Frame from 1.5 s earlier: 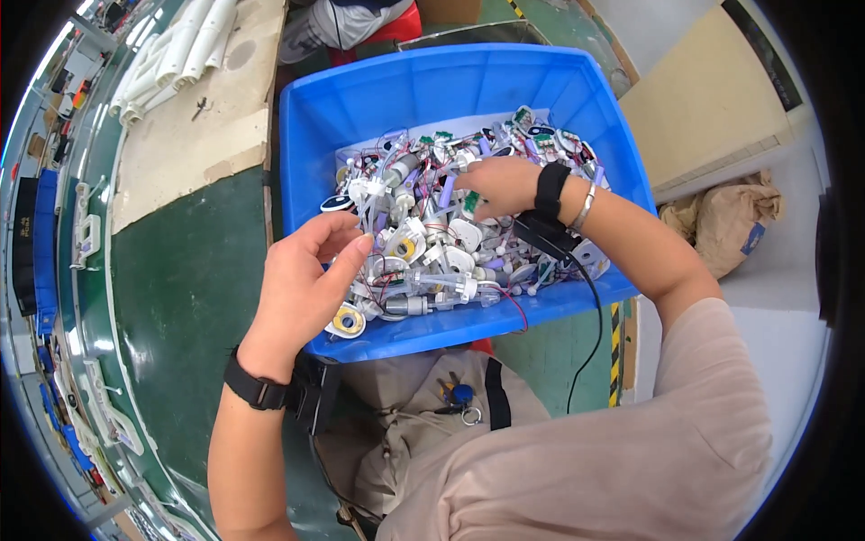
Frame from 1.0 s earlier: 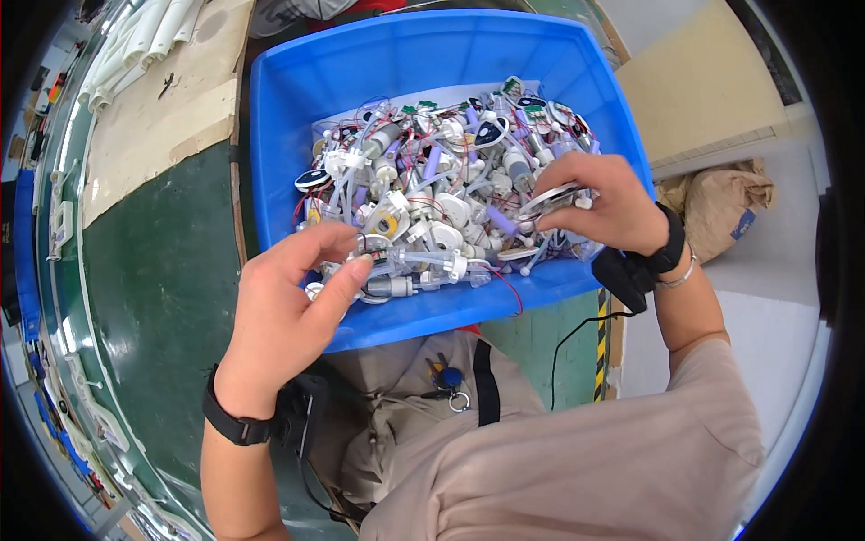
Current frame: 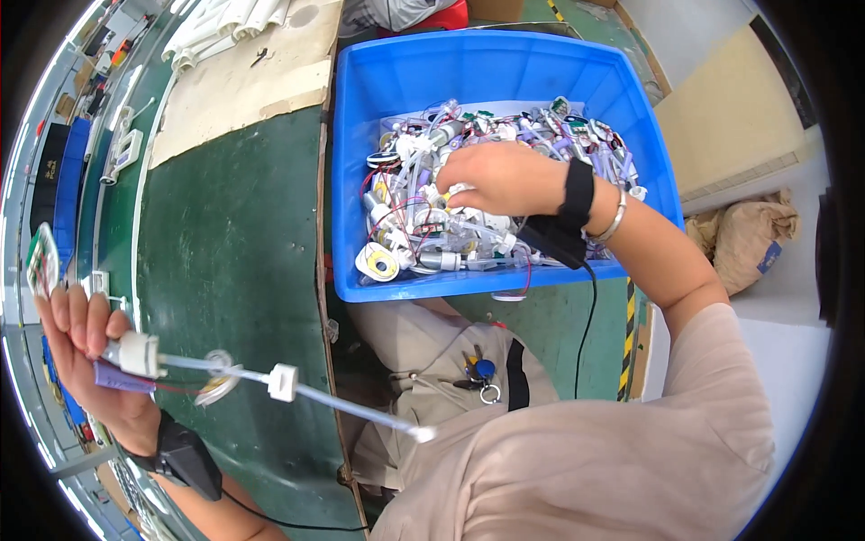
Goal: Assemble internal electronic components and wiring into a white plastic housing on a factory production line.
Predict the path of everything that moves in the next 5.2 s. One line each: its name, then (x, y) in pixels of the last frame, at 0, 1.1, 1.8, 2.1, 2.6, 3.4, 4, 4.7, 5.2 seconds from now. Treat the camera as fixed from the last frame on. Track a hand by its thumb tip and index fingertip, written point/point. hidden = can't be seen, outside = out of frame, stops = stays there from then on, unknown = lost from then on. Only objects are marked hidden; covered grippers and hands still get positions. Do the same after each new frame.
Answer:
wired motor and tube assembly: (169, 362) (238, 252) (203, 229) stops
wired motor and tube assembly: hidden (480, 172) (315, 145) (267, 249) (229, 232) (221, 258) stops
wired motor and tube assembly: hidden hidden hidden hidden hidden (372, 179) hidden hidden (390, 170)
left hand: (45, 302)/(68, 332) (182, 243)/(192, 247) (364, 274)/(244, 63) (108, 211)/(164, 202) (151, 228)/(162, 218) (211, 267)/(230, 246) (393, 167)/(375, 156) (397, 172)/(391, 171) (385, 189)/(378, 174)
right hand: (450, 210)/(447, 196) (497, 176)/(488, 168) unknown

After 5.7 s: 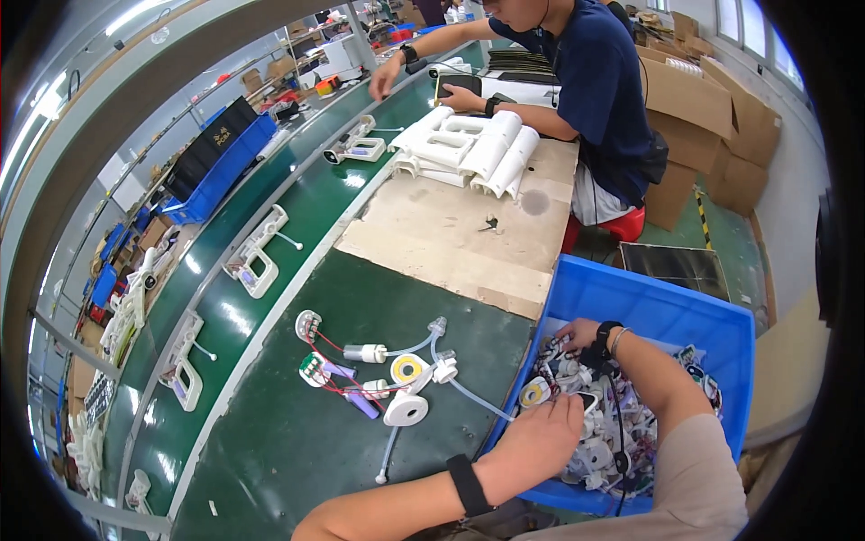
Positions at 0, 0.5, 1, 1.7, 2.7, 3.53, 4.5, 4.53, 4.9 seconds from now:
wired motor and tube assembly: (581, 406) (400, 446) (336, 346) (377, 397) hidden hidden hidden hidden hidden
wired motor and tube assembly: (562, 352) (567, 335) (595, 321) (593, 358) (299, 358) (372, 384) stops
left hand: (566, 425)/(573, 399) (298, 457)/(314, 379) (269, 292)/(281, 281) (579, 397)/(581, 318) (271, 296)/(290, 297) (350, 387)/(356, 365) (482, 464)/(490, 438) (480, 465)/(489, 440) (453, 468)/(458, 444)
right hand: (561, 351)/(556, 337) (573, 332)/(572, 325) (597, 315)/(592, 305) (616, 333)/(607, 309) (681, 359)/(680, 356) (630, 378)/(637, 362) (558, 353)/(562, 347) (554, 353)/(558, 347) (528, 357)/(540, 347)

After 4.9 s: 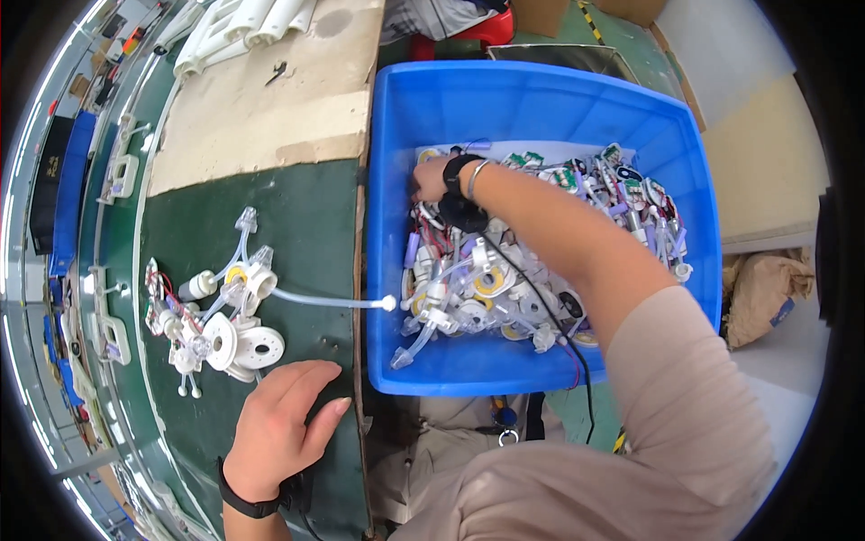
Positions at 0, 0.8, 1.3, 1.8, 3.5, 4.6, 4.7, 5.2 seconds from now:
wired motor and tube assembly: (427, 210) (458, 337) (363, 379) (371, 356) (196, 279) (201, 306) stops
wired motor and tube assembly: hidden hidden (427, 224) (448, 243) (208, 257) (203, 277) stops
left hand: (341, 404)/(331, 372) (467, 369)/(458, 287) (290, 404)/(333, 408) (286, 375)/(335, 375) (127, 269)/(135, 263) (388, 368)/(386, 329) (340, 395)/(337, 354) (369, 418)/(348, 376)
right hand: (414, 203)/(427, 186) (471, 387)/(423, 364) (432, 235)/(435, 214) (471, 220)/(463, 212) (558, 176)/(561, 162) (601, 165)/(607, 135) (658, 157)/(661, 137) (523, 158)/(511, 144)

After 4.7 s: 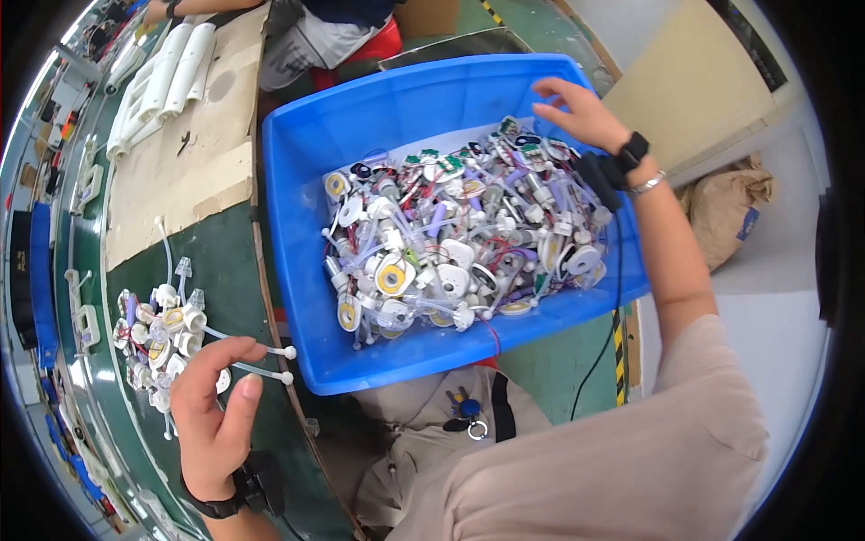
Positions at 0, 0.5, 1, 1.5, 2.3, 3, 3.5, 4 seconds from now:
wired motor and tube assembly: hidden (411, 156) (352, 152) (319, 288) (163, 359) (163, 359) (163, 359) hidden
wired motor and tube assembly: hidden hidden hidden hidden (396, 192) (383, 191) (390, 305) (152, 378)
left hand: (256, 380)/(248, 347) (282, 396)/(265, 368) (285, 382)/(270, 341) (421, 332)/(391, 269) (93, 388)/(100, 377) (122, 428)/(121, 403) (361, 347)/(305, 243) (76, 352)/(84, 347)
right hand: (533, 111)/(535, 93) (419, 157)/(406, 148) (386, 126)/(355, 122) (305, 287)/(230, 334) (374, 159)/(374, 150) (368, 189)/(360, 170) (312, 320)/(268, 281) (425, 207)/(416, 173)

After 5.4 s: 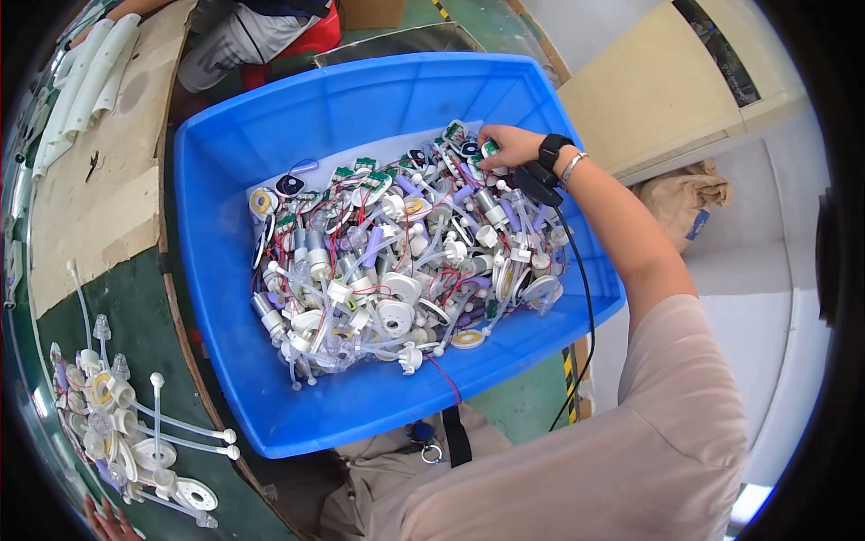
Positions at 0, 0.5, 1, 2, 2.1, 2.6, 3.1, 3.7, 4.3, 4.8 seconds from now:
bunch of wired motor assemblies: (489, 154) (474, 150) (476, 158) (502, 167) (498, 168) (472, 168) (484, 156) (470, 163) (562, 197) (610, 162)
right hand: (481, 168)/(479, 151) (461, 164)/(474, 156) (470, 174)/(462, 157) (519, 171)/(521, 154) (510, 172)/(510, 158) (477, 179)/(471, 158) (471, 153)/(472, 135) (467, 175)/(466, 153) (593, 173)/(596, 160) unknown

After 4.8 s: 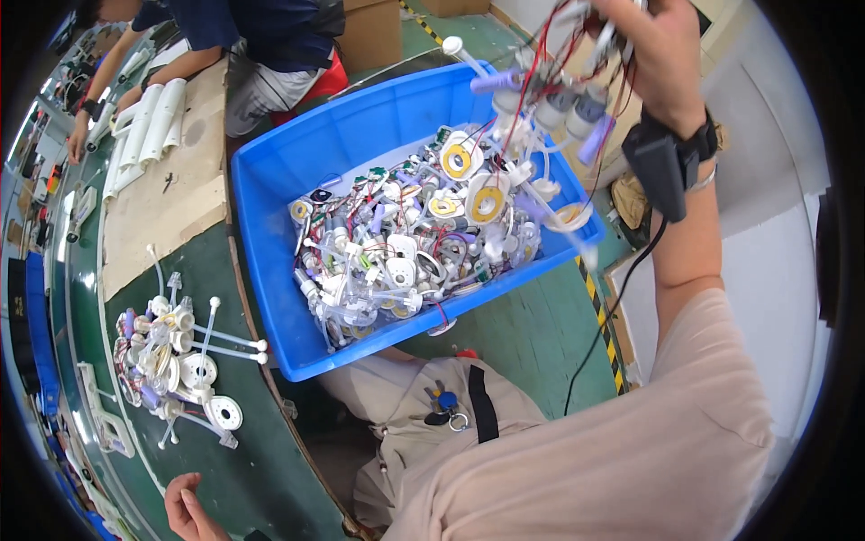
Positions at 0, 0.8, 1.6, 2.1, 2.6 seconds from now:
bunch of wired motor assemblies: (541, 115) (158, 296) (197, 433) (192, 440) (192, 440)
left hand: (180, 486)/(187, 476) outside outside unknown

